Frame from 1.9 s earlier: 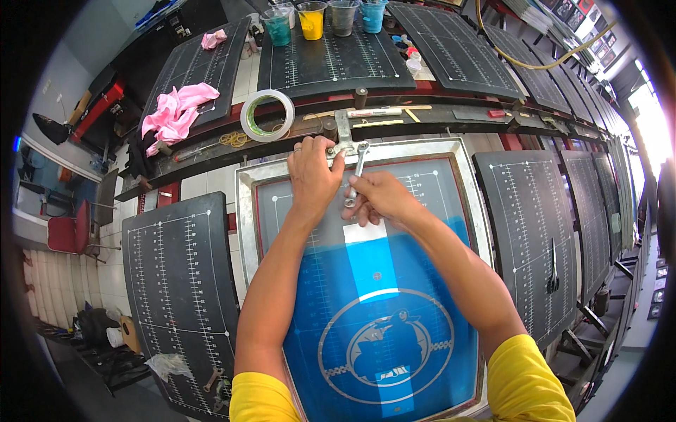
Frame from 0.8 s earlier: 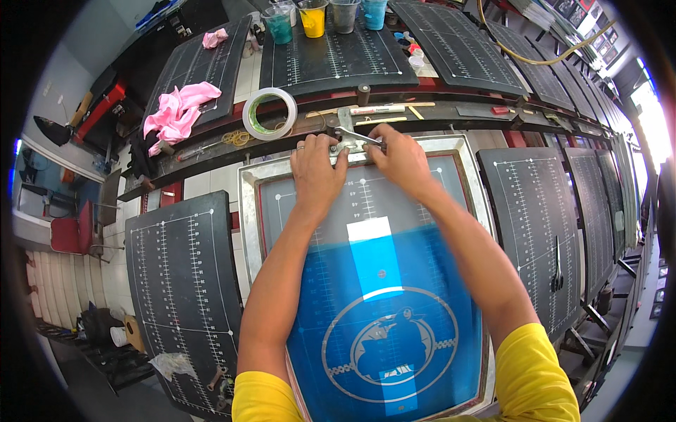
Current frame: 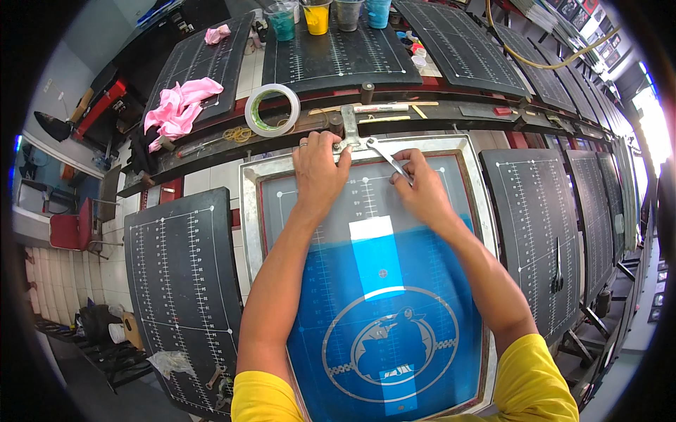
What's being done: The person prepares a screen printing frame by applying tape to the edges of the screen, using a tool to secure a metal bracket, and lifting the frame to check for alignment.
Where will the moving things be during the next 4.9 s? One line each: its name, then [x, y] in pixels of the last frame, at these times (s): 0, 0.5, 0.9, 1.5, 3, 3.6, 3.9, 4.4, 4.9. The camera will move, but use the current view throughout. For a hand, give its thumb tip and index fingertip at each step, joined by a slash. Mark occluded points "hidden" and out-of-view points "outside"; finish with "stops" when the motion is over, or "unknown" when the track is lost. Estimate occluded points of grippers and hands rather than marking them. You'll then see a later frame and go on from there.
silver combination wrench: [391, 161] [353, 163] [354, 118] [401, 151] [364, 135] [396, 155] [395, 151] [378, 174] [396, 158]
left hand: [348, 150]/[337, 142] [349, 154]/[338, 144] [350, 150]/[338, 142] [350, 149]/[338, 142] [356, 163]/[339, 142] stops
right hand: [398, 172]/[400, 167] [339, 196]/[344, 177] [327, 97]/[342, 105] [418, 150]/[424, 165] [373, 146]/[379, 138] [407, 156]/[411, 160] [406, 151]/[410, 153] [373, 168]/[381, 175] [404, 159]/[404, 166]

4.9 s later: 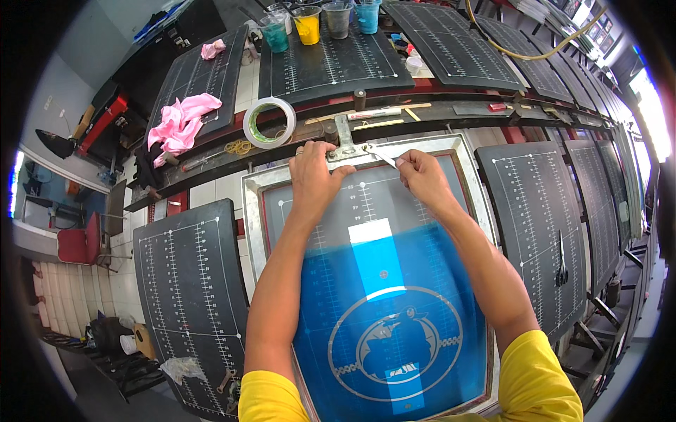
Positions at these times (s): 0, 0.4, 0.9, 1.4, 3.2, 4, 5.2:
silver combination wrench: [390, 161] [390, 155] [373, 180] [391, 154] [378, 157] [364, 157] [332, 151]
left hand: [352, 170]/[333, 149] [351, 170]/[332, 149] [352, 170]/[330, 150] [350, 170]/[331, 149] [334, 154]/[325, 146] [325, 157]/[328, 150] [314, 150]/[314, 139]
right hand: [397, 162]/[398, 169] [397, 153]/[399, 161] [373, 173]/[374, 178] [398, 150]/[401, 160] [386, 160]/[385, 164] [368, 160]/[372, 160] [335, 157]/[341, 147]

